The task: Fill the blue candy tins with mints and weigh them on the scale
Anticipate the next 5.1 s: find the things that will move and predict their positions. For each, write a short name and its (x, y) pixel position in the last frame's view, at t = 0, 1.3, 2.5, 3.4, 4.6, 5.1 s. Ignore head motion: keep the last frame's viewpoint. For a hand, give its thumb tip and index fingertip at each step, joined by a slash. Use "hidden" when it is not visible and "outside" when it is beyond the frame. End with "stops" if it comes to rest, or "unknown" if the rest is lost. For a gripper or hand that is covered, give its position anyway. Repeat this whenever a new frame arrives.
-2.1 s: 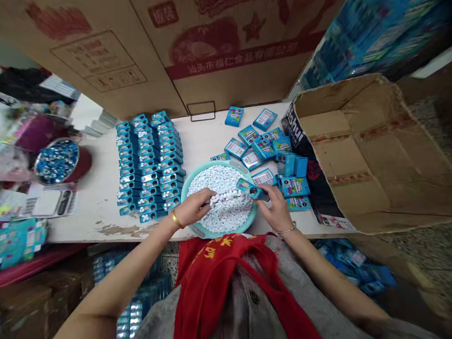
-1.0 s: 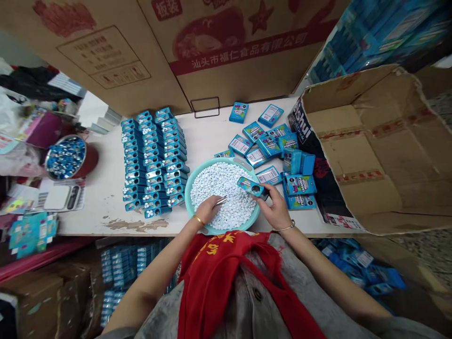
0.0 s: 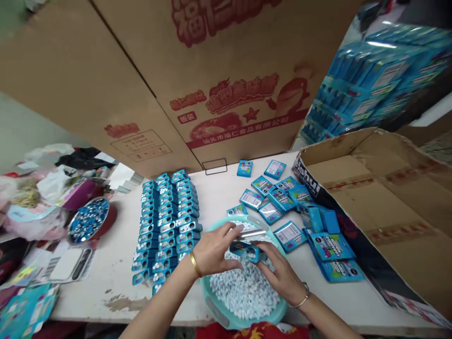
metal scoop: (251, 234) (219, 234) (239, 265) (237, 252) (259, 268) (237, 268)
blue candy tin: (245, 250) (203, 176) stops
blue candy tin: (245, 169) (270, 193) (284, 260) (267, 263) (266, 264) (281, 258)
left hand: (241, 266)/(241, 233) (211, 239)/(216, 237) (237, 270)/(238, 262) (222, 263)/(226, 259) (247, 274)/(251, 272) (233, 274)/(238, 271)
right hand: (260, 262)/(253, 247) (268, 198)/(270, 183) (283, 267)/(286, 249) (275, 270)/(270, 255) (277, 272)/(265, 255) (290, 266)/(285, 251)

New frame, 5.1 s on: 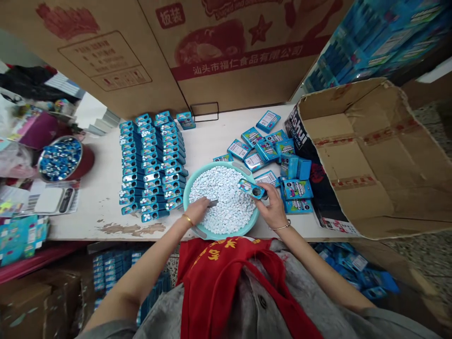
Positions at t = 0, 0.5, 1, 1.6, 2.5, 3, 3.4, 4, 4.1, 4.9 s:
metal scoop: (212, 203) (223, 202) (233, 200) (226, 200) (225, 191) (225, 198) (226, 201) (229, 189) (241, 188) (187, 118)
blue candy tin: (251, 189) (250, 190) (236, 197) (257, 189) (242, 196) (259, 189) (243, 194) (240, 195) (240, 196) (190, 125)
blue candy tin: (297, 188) (297, 188) (297, 188) (297, 188) (297, 188) (297, 188) (297, 188) (297, 188) (297, 188) (284, 186)
left hand: (209, 207)/(213, 205) (217, 208)/(220, 201) (217, 205)/(220, 206) (225, 205)/(226, 199) (210, 198)/(213, 198) (224, 203)/(226, 199) (215, 208)/(219, 204) (222, 203)/(225, 189) (228, 205)/(234, 187) (189, 125)/(185, 118)
right hand: (256, 197)/(256, 186) (256, 199)/(254, 187) (246, 205)/(238, 193) (259, 197)/(262, 186) (250, 204)/(244, 191) (260, 198)/(263, 187) (251, 202)/(247, 191) (246, 203)/(241, 190) (243, 203)/(239, 190) (277, 188)/(274, 171)

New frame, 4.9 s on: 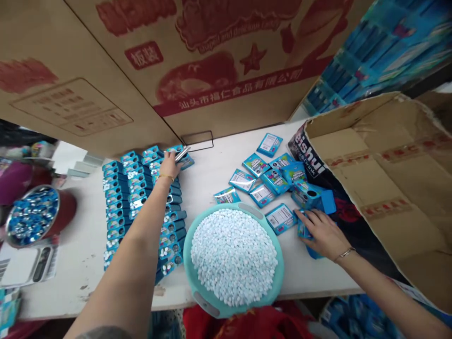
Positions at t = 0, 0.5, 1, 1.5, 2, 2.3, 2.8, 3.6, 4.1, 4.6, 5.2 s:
metal scoop: (182, 154) (222, 288) (231, 276) (241, 263) (257, 285) (267, 296) (223, 241) (252, 283) (254, 280) (243, 249) (249, 285)
blue candy tin: (311, 229) (333, 312) outside (306, 281) (278, 293) (274, 294) (296, 269) (273, 289) (273, 287) (296, 273) (279, 287)
left hand: (184, 162)/(179, 155) (214, 301)/(217, 295) (238, 262)/(238, 253) (233, 276)/(233, 263) (240, 298)/(240, 290) (249, 307)/(249, 303) (219, 251)/(225, 247) (234, 297)/(239, 286) (230, 295)/(232, 285) (238, 260)/(242, 253) (235, 298)/(237, 287)
right hand: (301, 231)/(294, 210) (334, 267)/(303, 258) (331, 315)/(307, 286) (300, 284)/(299, 263) (279, 285)/(268, 272) (276, 285)/(266, 271) (295, 273)/(297, 254) (277, 280)/(268, 266) (276, 279)/(269, 264) (293, 273)/(296, 254) (283, 278)/(276, 262)

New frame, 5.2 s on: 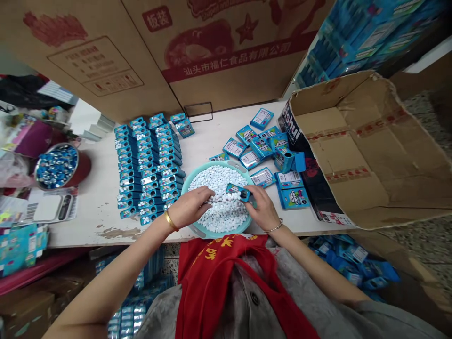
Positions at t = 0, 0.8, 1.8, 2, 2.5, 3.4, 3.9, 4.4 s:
metal scoop: (221, 199) (204, 200) (225, 198) (232, 199) (234, 191) (185, 128) (206, 205) (213, 198)
blue candy tin: (239, 192) (250, 188) (235, 195) (234, 197) (235, 196) (180, 129) (183, 133) (183, 133)
blue candy tin: (284, 160) (284, 160) (284, 160) (284, 160) (284, 160) (273, 153) (242, 188) (232, 205)
left hand: (210, 204)/(214, 200) (196, 202)/(201, 202) (211, 204)/(217, 201) (217, 203)/(225, 199) (227, 199)/(228, 188) (184, 138)/(182, 132) (199, 213)/(202, 211) (213, 204)/(216, 196)
right hand: (247, 200)/(243, 188) (253, 197)/(255, 185) (243, 204)/(237, 192) (240, 205)/(235, 192) (236, 199)/(235, 185) (274, 161)/(278, 154) (248, 184)/(249, 179) (236, 202)/(239, 192)

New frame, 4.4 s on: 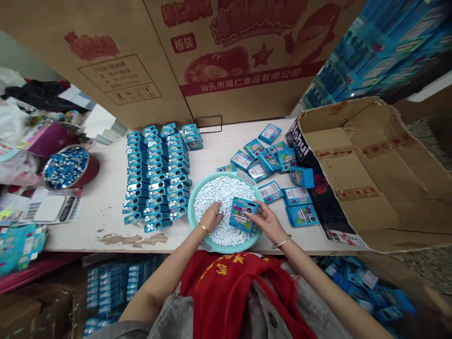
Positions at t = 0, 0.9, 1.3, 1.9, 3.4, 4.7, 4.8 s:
metal scoop: (221, 207) (244, 207) (211, 204) (231, 210) (228, 218) (231, 206) (232, 208)
blue candy tin: (244, 216) (248, 207) (251, 201) (261, 199) (260, 203) (265, 201) (266, 201)
left hand: (221, 214)/(224, 205) (229, 209)/(241, 203) (204, 208)/(208, 207) (223, 215)/(226, 209) (222, 224)/(224, 217) (226, 211)/(228, 205) (228, 212)/(229, 206)
right hand: (248, 213)/(250, 203) (249, 214)/(244, 202) (259, 211)/(257, 198) (264, 211)/(267, 199) (261, 214)/(264, 201) (270, 211)/(272, 199) (270, 212)/(272, 199)

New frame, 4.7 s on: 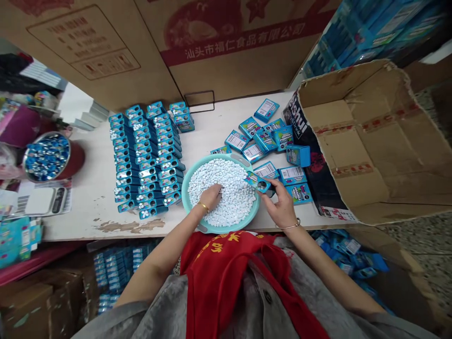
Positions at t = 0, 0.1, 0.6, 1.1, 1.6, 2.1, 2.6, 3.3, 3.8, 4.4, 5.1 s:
metal scoop: (224, 190) (225, 192) (225, 194) (227, 196) (227, 158) (187, 119) (203, 197) (220, 200) (226, 192) (221, 195) (237, 195)
blue candy tin: (257, 183) (258, 183) (242, 187) (234, 189) (213, 162) (187, 127) stops
blue candy tin: (266, 171) (266, 171) (266, 171) (266, 171) (266, 171) (257, 169) (282, 170) (280, 197) (268, 197) (262, 187) (242, 192)
left hand: (219, 195)/(221, 189) (220, 196)/(222, 190) (215, 200)/(218, 196) (213, 197)/(217, 199) (217, 162)/(218, 155) (185, 126)/(182, 120) (197, 202)/(199, 198) (220, 206)/(221, 200) (225, 198)/(225, 192) (217, 199)/(217, 193) (222, 197)/(225, 201)
right hand: (262, 193)/(264, 180) (262, 194)/(265, 181) (250, 198)/(246, 184) (245, 198)/(240, 185) (253, 178)/(256, 162) (264, 174)/(253, 162) (276, 181)/(290, 160) (307, 189)/(287, 181) (279, 196)/(275, 193) (262, 197)/(269, 187) (250, 201)/(248, 191)

